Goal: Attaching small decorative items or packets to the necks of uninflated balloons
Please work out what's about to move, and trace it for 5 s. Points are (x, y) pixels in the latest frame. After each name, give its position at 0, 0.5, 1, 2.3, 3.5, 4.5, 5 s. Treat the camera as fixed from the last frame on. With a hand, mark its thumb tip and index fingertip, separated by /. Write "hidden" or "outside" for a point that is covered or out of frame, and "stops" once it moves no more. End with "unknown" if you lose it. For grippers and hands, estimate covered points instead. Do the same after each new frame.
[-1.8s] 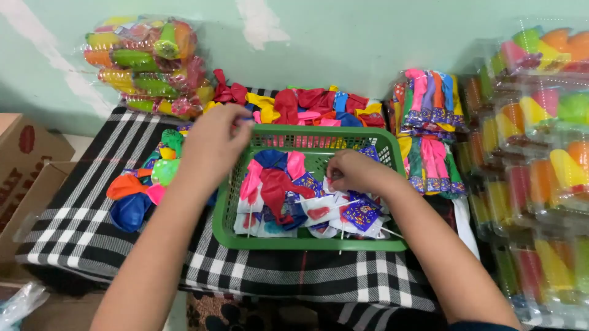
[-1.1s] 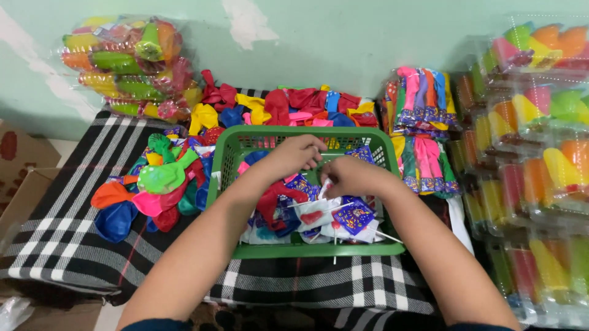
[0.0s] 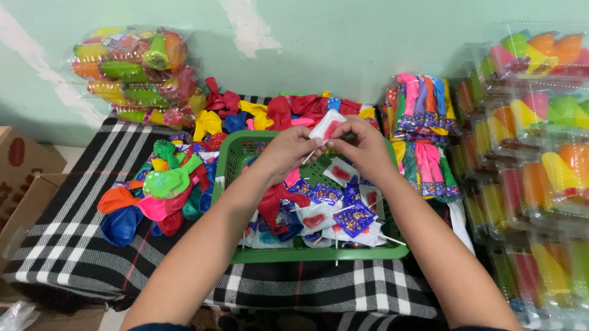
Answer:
lollipop in purple and white wrapper: (327, 127) (332, 132) (323, 142) (362, 119) (367, 118) (371, 115) (368, 119)
red balloon: (275, 198) (275, 198) (275, 198) (275, 198) (275, 198) (287, 202) (308, 155)
left hand: (321, 141)/(318, 138) (326, 143)/(324, 143) (316, 141)/(316, 138) (288, 130)/(294, 126) (305, 197)/(310, 192) (330, 180)/(330, 175) (312, 140)/(313, 135)
right hand: (329, 145)/(334, 140) (330, 139)/(335, 130) (324, 146)/(325, 140) (347, 123)/(357, 125) (352, 119)/(360, 121) (355, 117)/(363, 121) (352, 124)/(359, 125)

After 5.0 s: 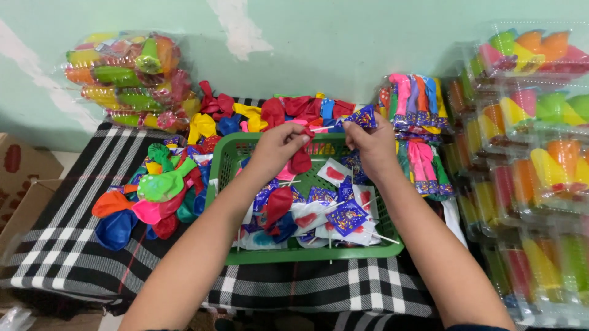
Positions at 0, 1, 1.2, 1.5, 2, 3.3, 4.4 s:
lollipop in purple and white wrapper: (361, 119) (337, 136) (336, 135) (332, 132) (320, 122) (319, 131) (286, 109)
red balloon: (301, 156) (302, 163) (305, 165) (307, 166) (306, 172) (315, 183) (268, 132)
left hand: (306, 140)/(307, 136) (312, 144)/(316, 143) (316, 145)/(319, 144) (318, 150)/(318, 143) (312, 142)/(313, 143) (311, 144)/(311, 140) (279, 133)/(276, 133)
right hand: (345, 124)/(352, 125) (325, 150)/(324, 144) (326, 148)/(326, 143) (318, 144)/(330, 144) (320, 140)/(320, 136) (323, 144)/(325, 142) (332, 148)/(329, 148)

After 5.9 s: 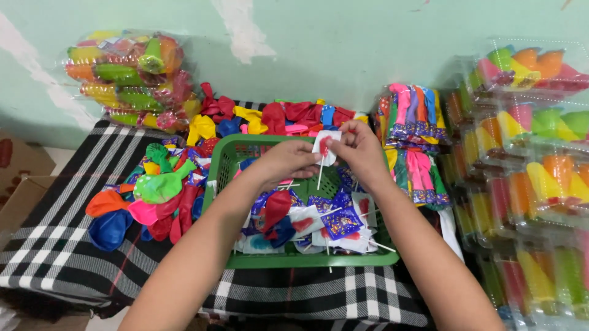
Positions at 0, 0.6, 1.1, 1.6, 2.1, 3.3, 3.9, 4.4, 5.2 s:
lollipop in purple and white wrapper: (325, 147) (321, 138) (328, 146) (320, 145) (339, 142) (346, 132) (360, 122) (361, 124) (331, 145)
blue balloon: (248, 165) (248, 165) (248, 165) (248, 165) (248, 165) hidden (283, 169) (296, 165) (300, 163)
left hand: (318, 156)/(317, 151) (314, 152)/(314, 146) (316, 143)/(318, 146) (311, 146)/(312, 140) (316, 152)/(317, 149) (257, 174)/(261, 176) (288, 152)/(283, 146) (297, 147)/(298, 135) (305, 153)/(307, 148)
right hand: (329, 142)/(342, 131) (319, 156)/(321, 147) (325, 151)/(329, 143) (318, 153)/(320, 144) (325, 150)/(333, 137) (325, 138)/(341, 141) (341, 124)/(353, 131) (340, 127)/(354, 135) (319, 156)/(325, 151)

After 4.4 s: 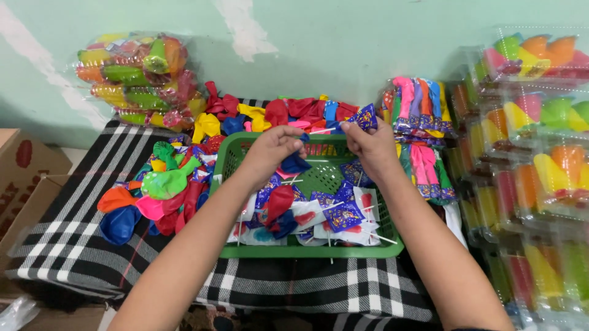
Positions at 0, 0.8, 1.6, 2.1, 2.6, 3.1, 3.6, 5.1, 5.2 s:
lollipop in purple and white wrapper: (363, 119) (333, 140) (330, 142) (316, 125) (321, 128) (321, 130) (319, 137) (198, 133) (187, 141)
blue balloon: (294, 160) (300, 158) (307, 151) (297, 172) (293, 173) (303, 176) (313, 180) (185, 145) (180, 154)
left hand: (300, 143)/(301, 131) (308, 149)/(310, 144) (310, 152)/(312, 145) (309, 143)/(312, 142) (309, 150)/(313, 150) (309, 150)/(311, 143) (310, 150)/(311, 143) (185, 146)/(180, 145) (176, 152)/(172, 148)
right hand: (342, 122)/(357, 131) (321, 152)/(327, 147) (320, 154)/(329, 152) (317, 146)/(319, 140) (321, 141)/(324, 140) (324, 140)/(326, 139) (321, 148)/(326, 148) (328, 181)/(328, 180) (326, 192)/(327, 192)

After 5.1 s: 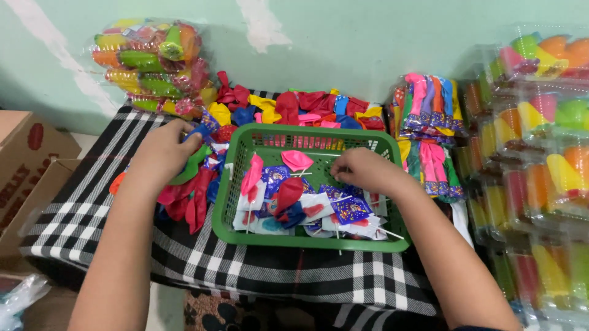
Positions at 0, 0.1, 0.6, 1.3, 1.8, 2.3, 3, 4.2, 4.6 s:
lollipop in purple and white wrapper: (210, 123) (199, 131) hidden hidden hidden hidden hidden hidden hidden
blue balloon: (198, 135) (192, 144) (191, 178) stops
lollipop in purple and white wrapper: (315, 208) (315, 208) (315, 208) (309, 151) (320, 147) (323, 149) (322, 147) (382, 110) (388, 106)
red balloon: (289, 193) (289, 193) (289, 193) (289, 193) (289, 193) (289, 193) (289, 193) (322, 181) (328, 166)
left hand: (197, 136)/(192, 134) (188, 142)/(184, 137) (288, 140)/(288, 136) (314, 147)/(315, 139) (330, 155)/(329, 127) (324, 146)/(324, 141) (328, 157)/(327, 146) (320, 147)/(327, 136) (336, 149)/(336, 146)
right hand: (339, 176)/(338, 175) (337, 188)/(336, 187) (324, 211)/(324, 198) (330, 159)/(326, 148) (334, 151)/(337, 143) (329, 149)/(332, 145) (330, 155)/(325, 134) (370, 124)/(373, 118) (371, 116)/(378, 114)

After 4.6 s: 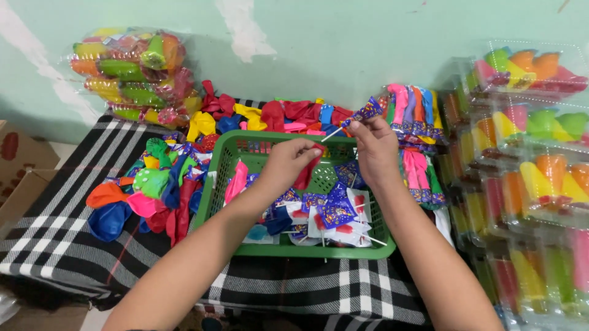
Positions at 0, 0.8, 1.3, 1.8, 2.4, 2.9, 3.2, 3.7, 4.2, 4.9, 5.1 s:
lollipop in purple and white wrapper: (366, 112) (333, 132) (321, 118) (324, 123) (325, 130) (318, 135) (319, 131) (329, 135) (222, 125) hidden hidden
red balloon: (307, 170) (311, 164) (310, 173) (308, 182) (314, 173) (310, 172) (316, 175) (307, 174) (196, 166) hidden hidden
left hand: (319, 154)/(319, 152) (322, 154)/(321, 149) (316, 141)/(317, 149) (316, 147)/(317, 153) (314, 148)/(315, 142) (307, 143)/(308, 140) (308, 141)/(311, 136) (316, 157)/(315, 156) (205, 142)/(205, 137) (211, 143)/(211, 141) (238, 128)/(239, 128)
right hand: (352, 123)/(358, 120) (323, 144)/(329, 138) (327, 138)/(327, 134) (325, 143)/(324, 139) (328, 142)/(329, 139) (326, 145)/(327, 146) (326, 143)/(329, 143) (324, 145)/(332, 123) (342, 137)/(341, 130) (332, 170)/(331, 167) (332, 174)/(330, 170)

